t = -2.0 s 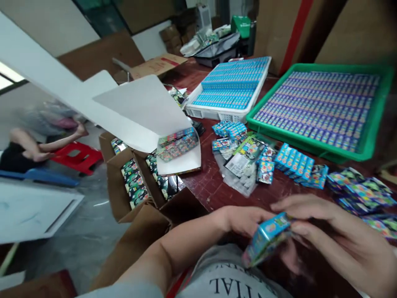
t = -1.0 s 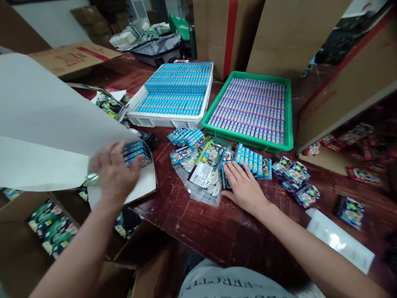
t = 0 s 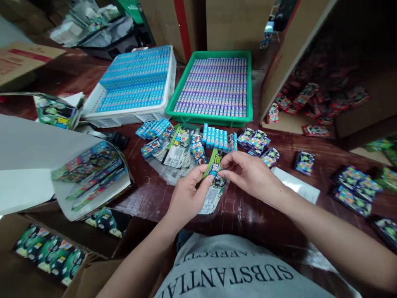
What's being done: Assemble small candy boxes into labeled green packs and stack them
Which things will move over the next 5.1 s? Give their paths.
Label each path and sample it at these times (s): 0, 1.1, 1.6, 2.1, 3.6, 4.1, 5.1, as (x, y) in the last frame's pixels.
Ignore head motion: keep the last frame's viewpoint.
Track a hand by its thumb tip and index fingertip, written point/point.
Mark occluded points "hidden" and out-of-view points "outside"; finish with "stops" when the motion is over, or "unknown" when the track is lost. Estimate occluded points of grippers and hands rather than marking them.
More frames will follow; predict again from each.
green candy pack: (213, 178) (220, 185) (209, 173) (211, 197) (198, 195) (199, 189) (205, 193)
small blue candy box: (199, 154) (199, 154) (199, 154) (199, 154) (240, 182) (239, 181) (235, 192)
small purple candy box: (270, 157) (270, 157) (270, 157) (270, 157) (266, 159) (254, 180) (245, 193)
left hand: (213, 179)/(216, 171) (231, 184)/(223, 178) (211, 171)/(209, 170) (184, 199)/(174, 189) (249, 193)/(233, 162) (243, 195)/(244, 165) (214, 208)/(217, 180)
right hand: (222, 170)/(224, 164) (229, 176)/(229, 171) (226, 182)/(223, 179) (228, 194)/(232, 199) (261, 169)/(265, 144) (256, 192)/(247, 167) (240, 203)/(235, 183)

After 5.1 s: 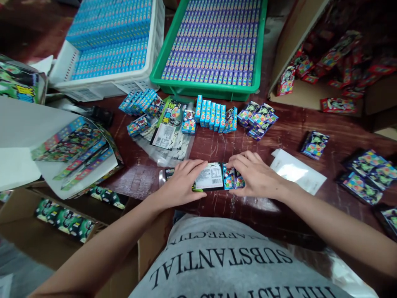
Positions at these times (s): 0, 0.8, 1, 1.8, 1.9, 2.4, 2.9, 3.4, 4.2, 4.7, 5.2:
green candy pack: (194, 177) (199, 174) (204, 179) (210, 173) (210, 173) (219, 156) (225, 156) (224, 157) (224, 157) (224, 157) (218, 174)
small blue candy box: (228, 176) (233, 173) (236, 182) hidden hidden hidden hidden hidden hidden hidden hidden
small purple candy box: (239, 177) (245, 178) (245, 183) (249, 173) (248, 169) (278, 146) hidden hidden hidden hidden hidden
small red candy box: (337, 105) (337, 105) (337, 105) (337, 105) (337, 105) (337, 105) (337, 105) (343, 97) (272, 205) (266, 215) (271, 181)
small green candy box: outside outside outside outside outside outside outside outside (293, 221) (284, 226) (291, 197)
left hand: (204, 192)/(209, 163) (210, 190)/(215, 162) (213, 194)/(220, 166) (218, 189)/(226, 162) (218, 182)/(226, 157) (230, 163)/(242, 138) (234, 162)/(249, 138) (325, 112)/(345, 98) (287, 227)/(286, 197) (270, 246)/(291, 204) (231, 195)/(242, 164)
right hand: (231, 188)/(228, 167) (241, 187)/(234, 162) (239, 196)/(232, 167) (252, 185)/(243, 160) (252, 180)/(246, 154) (271, 167)/(270, 130) (274, 158)/(264, 140) outside (314, 231)/(310, 204) (276, 237)/(292, 203) (276, 207)/(302, 179)

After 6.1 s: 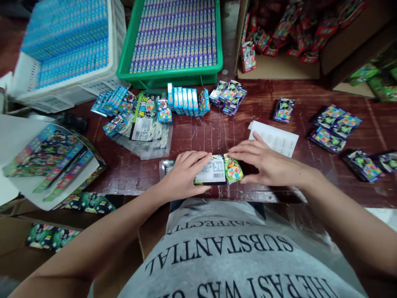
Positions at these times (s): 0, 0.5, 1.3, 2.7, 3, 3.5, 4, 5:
green candy pack: (195, 170) (208, 159) (222, 162) stops
small green candy box: (233, 169) (237, 147) hidden hidden hidden hidden hidden hidden
white sticker sheet: (274, 141) (274, 141) (274, 141) (288, 132) (295, 122) (291, 118) (295, 112) (292, 112)
left hand: (208, 186)/(214, 156) (220, 171)/(217, 136) (214, 129)/(217, 127) (282, 117)/(272, 119) (284, 105)/(274, 109) (279, 105)/(268, 113) (283, 102)/(274, 107) (282, 103)/(272, 109)
right hand: (240, 182)/(225, 157) (240, 167)/(228, 137) (240, 138)/(239, 127) (310, 126)/(308, 128) (315, 117)/(310, 126) (333, 109)/(321, 114) (328, 106)/(317, 118) (323, 118)/(316, 102)

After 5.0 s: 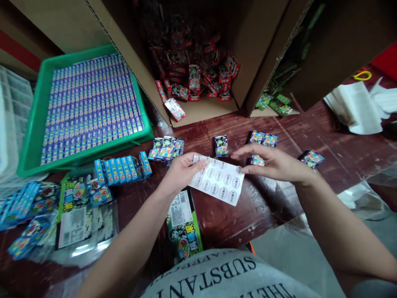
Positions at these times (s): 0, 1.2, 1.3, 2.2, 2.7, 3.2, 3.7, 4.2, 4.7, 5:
green candy pack: (184, 225) (188, 231) (188, 237) (177, 247) (197, 237) (204, 236) (208, 236) (211, 235) (213, 245) (179, 249)
left hand: (211, 162)/(208, 163) (168, 211)/(172, 206) (169, 217)/(173, 209) (163, 234)/(152, 219) (170, 261)/(165, 241) (180, 224)/(181, 218) (190, 216)/(190, 214) (196, 230)/(195, 225) (190, 240)/(189, 234) (125, 281)/(115, 252)
right hand: (245, 172)/(236, 156) (194, 204)/(155, 177) (178, 213)/(126, 198) (179, 221)/(173, 194) (195, 221)/(215, 180) (203, 216)/(214, 182) (204, 214)/(215, 171) (220, 222)/(214, 202) (201, 233)/(201, 224) (144, 242)/(140, 228)

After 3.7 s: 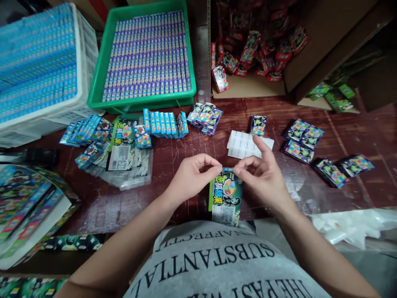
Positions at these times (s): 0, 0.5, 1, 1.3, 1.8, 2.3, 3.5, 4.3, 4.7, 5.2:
green candy pack: (226, 196) (230, 198) (225, 208) (187, 205) (106, 216) (97, 217) stops
green candy pack: (122, 145) (122, 145) (122, 145) (122, 145) (122, 145) (132, 155) (178, 172) (183, 188) (180, 172) (186, 172)
left hand: (223, 168)/(221, 168) (228, 179)/(226, 176) (221, 184)/(220, 182) (163, 197)/(157, 176) (84, 201)/(87, 193) (130, 146)/(115, 141) (178, 167)/(183, 156) (187, 169)/(192, 159) (180, 167)/(183, 159) (168, 162)/(167, 154)
right hand: (237, 169)/(255, 137) (256, 176)/(253, 159) (232, 183)/(232, 177) (182, 175)/(178, 165) (121, 181)/(115, 157) (143, 174)/(143, 174) (181, 156)/(185, 145) (189, 163)/(195, 162) (193, 148)/(190, 146) (194, 163)/(198, 170)

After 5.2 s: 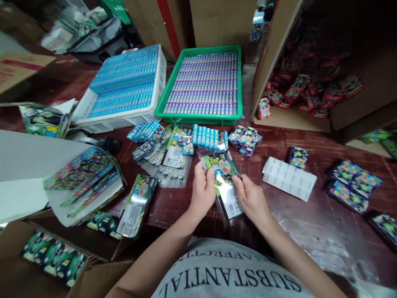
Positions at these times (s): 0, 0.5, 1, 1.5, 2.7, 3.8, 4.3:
green candy pack: (225, 184) (196, 201) (194, 197) (223, 188) (234, 182) (226, 178) hidden
small blue candy box: (187, 146) (187, 146) (202, 157) (261, 200) hidden hidden hidden
small purple candy box: (298, 157) (298, 157) (298, 157) (298, 157) (307, 178) (261, 175) hidden
left hand: (215, 171)/(212, 163) (184, 188)/(180, 181) (187, 204)/(209, 194) (229, 200)/(241, 174) (241, 196)/(251, 168) (227, 187)/(241, 160) unknown
right hand: (236, 178)/(235, 185) (188, 159)/(190, 140) (207, 171)/(195, 142) (266, 217)/(270, 182) (312, 192)/(303, 158) (271, 187)/(264, 149) (275, 115)/(270, 112)

